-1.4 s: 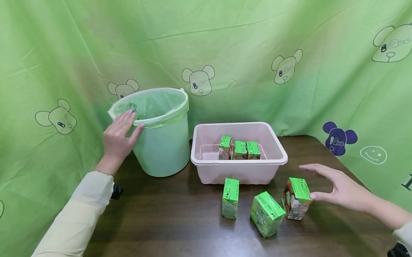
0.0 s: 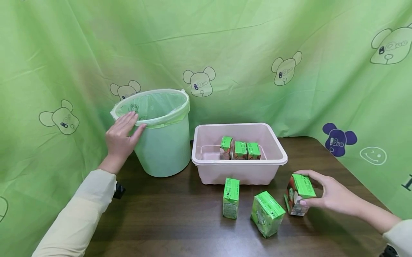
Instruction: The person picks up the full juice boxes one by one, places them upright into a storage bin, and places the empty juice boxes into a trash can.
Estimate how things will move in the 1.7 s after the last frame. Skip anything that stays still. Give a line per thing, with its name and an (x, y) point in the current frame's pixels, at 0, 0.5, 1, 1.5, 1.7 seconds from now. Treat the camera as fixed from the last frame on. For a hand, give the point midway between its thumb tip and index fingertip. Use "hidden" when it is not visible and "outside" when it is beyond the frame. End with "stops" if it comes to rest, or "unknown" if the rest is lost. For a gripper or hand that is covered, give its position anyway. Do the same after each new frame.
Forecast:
red juice box with green top: (299, 195) (308, 180) (316, 153) (301, 128) (290, 117)
right hand: (307, 187) (317, 174) (328, 148) (314, 124) (303, 113)

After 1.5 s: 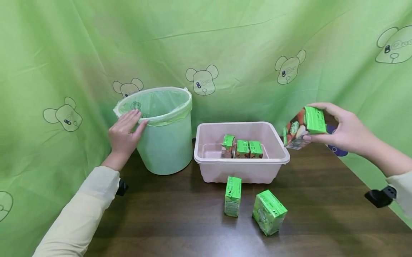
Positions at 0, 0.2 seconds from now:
red juice box with green top: (304, 127) (293, 116)
right hand: (318, 123) (306, 113)

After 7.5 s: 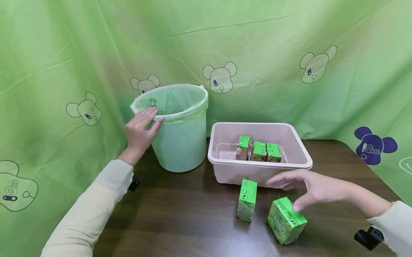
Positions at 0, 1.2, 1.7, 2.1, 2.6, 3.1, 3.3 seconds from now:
green juice box: (286, 221) (286, 222) (289, 215) (286, 197) (271, 169) (244, 132) (233, 119)
right hand: (292, 194) (299, 215) (301, 205) (299, 189) (284, 161) (256, 123) (246, 109)

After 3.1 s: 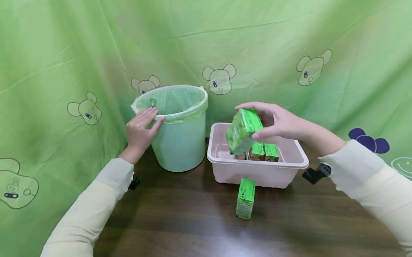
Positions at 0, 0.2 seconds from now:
green juice box: (243, 131) (233, 118)
right hand: (255, 122) (245, 109)

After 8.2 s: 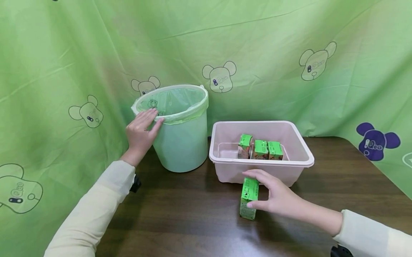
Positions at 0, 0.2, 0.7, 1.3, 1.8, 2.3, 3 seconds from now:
green juice box: (248, 198) (248, 198) (249, 199) (246, 201) (236, 197) (224, 168) (207, 112)
right hand: (255, 188) (254, 190) (255, 191) (253, 191) (243, 186) (235, 158) (219, 101)

